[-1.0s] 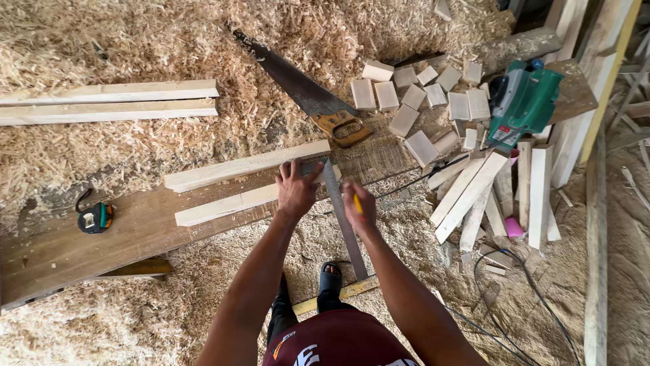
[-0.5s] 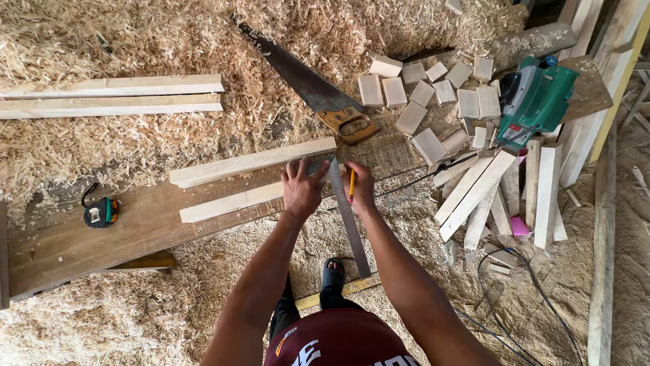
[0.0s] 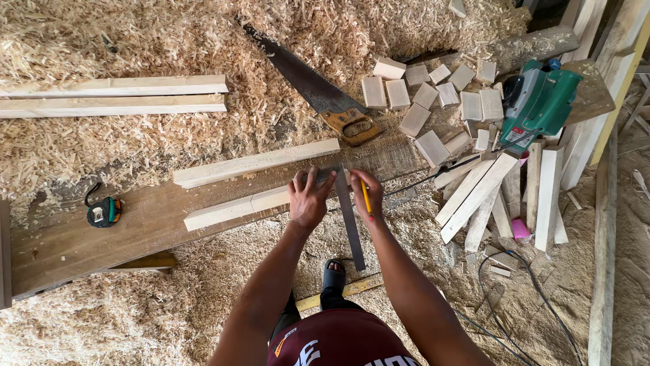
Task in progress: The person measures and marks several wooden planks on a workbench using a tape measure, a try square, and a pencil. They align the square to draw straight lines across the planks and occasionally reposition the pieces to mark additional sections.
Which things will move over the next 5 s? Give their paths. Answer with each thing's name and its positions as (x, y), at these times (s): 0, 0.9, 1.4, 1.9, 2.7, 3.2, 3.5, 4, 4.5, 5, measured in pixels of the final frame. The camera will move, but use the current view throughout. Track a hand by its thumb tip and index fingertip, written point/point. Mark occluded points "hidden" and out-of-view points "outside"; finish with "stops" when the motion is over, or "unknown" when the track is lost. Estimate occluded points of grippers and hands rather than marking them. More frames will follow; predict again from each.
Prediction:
metal try square: (347, 208) (345, 208) (345, 208) (345, 208) (346, 206) (347, 205) (347, 206) (348, 205) (367, 162) (366, 168)
yellow pencil: (366, 198) (376, 202) (373, 200) (373, 201) (378, 193) (380, 202) (374, 191) (356, 206) (360, 169) (364, 169)
left hand: (317, 191)/(335, 175) (326, 192)/(331, 177) (326, 190)/(331, 176) (326, 191)/(332, 177) (325, 184)/(332, 171) (325, 183)/(331, 168) (324, 183)/(332, 169) (328, 180)/(334, 164) (306, 190)/(295, 164) (311, 190)/(308, 173)
right hand: (353, 174)/(350, 168) (354, 184)/(352, 180) (351, 183)/(350, 179) (351, 184)/(349, 179) (353, 176)/(351, 175) (354, 187)/(351, 187) (349, 174)/(347, 170) (344, 191)/(341, 186) (346, 156)/(360, 161) (348, 164)/(353, 161)

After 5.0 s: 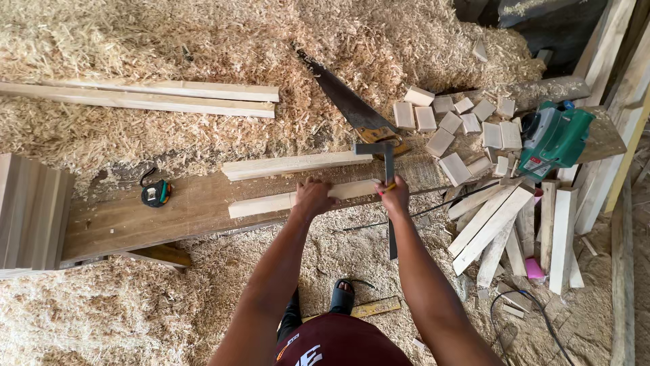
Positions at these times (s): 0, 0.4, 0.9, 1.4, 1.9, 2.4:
metal try square: (390, 186) (394, 195) (385, 189) (389, 179) (380, 159) (381, 159)
yellow pencil: (388, 187) (395, 199) (384, 194) (387, 182) (379, 161) (384, 169)
left hand: (337, 201)/(335, 186) (341, 210)/(344, 189) (331, 202)/(338, 182) (323, 185)/(318, 168) (286, 174)/(290, 164) (301, 187)/(301, 168)
right hand: (373, 181)/(379, 178) (376, 193)/(384, 186) (370, 186)/(377, 180) (376, 172)/(383, 175) (368, 154)/(371, 155) (368, 168)/(375, 162)

